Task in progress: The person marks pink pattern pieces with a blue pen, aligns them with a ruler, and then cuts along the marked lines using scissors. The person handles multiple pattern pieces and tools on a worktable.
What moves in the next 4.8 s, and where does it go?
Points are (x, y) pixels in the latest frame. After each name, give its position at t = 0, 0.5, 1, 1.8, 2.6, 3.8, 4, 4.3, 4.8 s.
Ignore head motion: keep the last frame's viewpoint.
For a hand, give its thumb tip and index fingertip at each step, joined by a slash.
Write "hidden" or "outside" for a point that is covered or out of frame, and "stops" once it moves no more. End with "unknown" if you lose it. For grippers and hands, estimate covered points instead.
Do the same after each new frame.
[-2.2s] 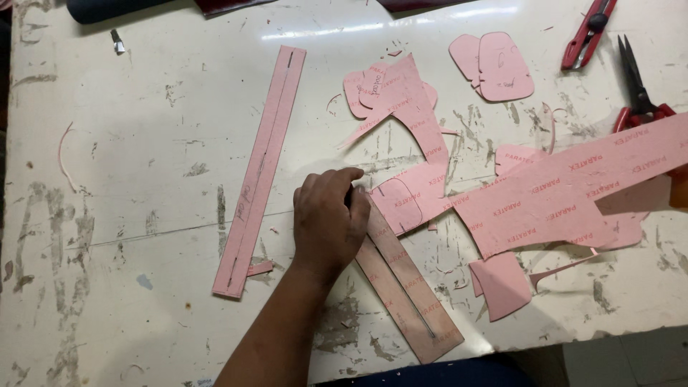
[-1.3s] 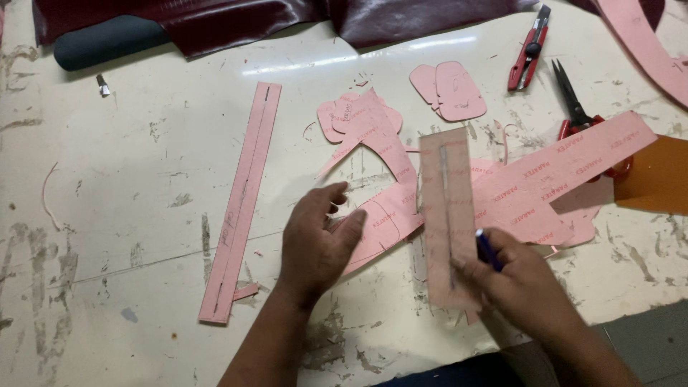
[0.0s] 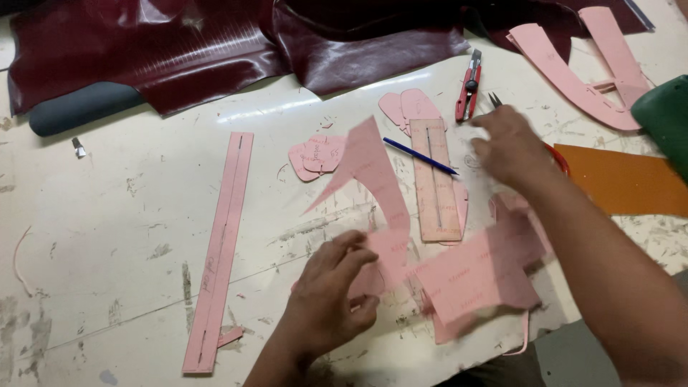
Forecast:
red-handled scissors: (527, 143) (522, 143) (539, 188) (451, 334) (419, 280) (420, 273) (420, 269) (425, 264) (402, 276)
large pink pattern sheet: (468, 269) (463, 244) (444, 218) (438, 212) (451, 214) (472, 219) (466, 218) (472, 219) (472, 219)
left hand: (370, 302)/(369, 260) (362, 278)/(346, 230) (356, 264)/(331, 222) (358, 265)/(329, 228) (373, 272)/(342, 233) (388, 289)/(364, 247) (382, 281)/(355, 240) (317, 239)/(314, 216) (308, 252)/(312, 236)
right hand: (467, 146)/(472, 124) (515, 164)/(550, 137) (535, 220)/(521, 225) (467, 349)/(435, 346) (424, 305)/(433, 306) (415, 293)/(432, 299) (415, 290)/(430, 295) (419, 287)/(436, 292) (408, 311)/(429, 290)

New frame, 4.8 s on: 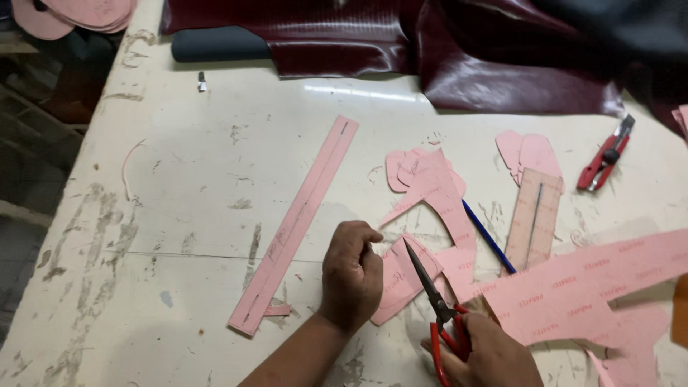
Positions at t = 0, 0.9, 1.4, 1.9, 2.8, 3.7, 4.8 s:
red-handled scissors: (443, 312) hidden hidden hidden (453, 337) (453, 279) (419, 198)
small pink piece with traced outline: (404, 275) (404, 275) (413, 279) (421, 283) (405, 273) (387, 255) (326, 178)
left hand: (364, 252)/(374, 240) (351, 340)/(356, 334) (387, 304)/(400, 280) (405, 318)/(400, 286) (409, 323)/(409, 263) (387, 273)/(376, 215) (322, 185)/(347, 174)

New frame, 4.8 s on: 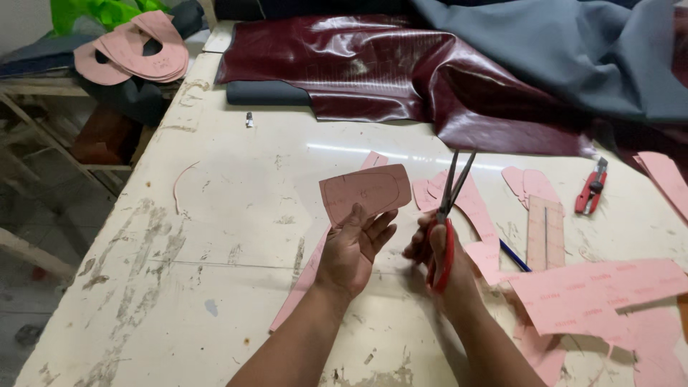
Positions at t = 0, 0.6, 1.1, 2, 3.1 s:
red-handled scissors: (443, 218) (425, 235) (427, 233) (421, 246) (420, 252)
small pink piece with traced outline: (365, 193) (375, 193) (372, 191) (363, 202) (335, 200)
left hand: (356, 204)/(377, 197) (360, 202)/(394, 194) (356, 202)/(390, 195) (368, 210)/(375, 212) (336, 194)/(331, 176)
right hand: (438, 227)/(418, 224) (421, 256)/(413, 249) (418, 257)/(417, 262) (414, 271)/(416, 274) (413, 272)/(421, 283)

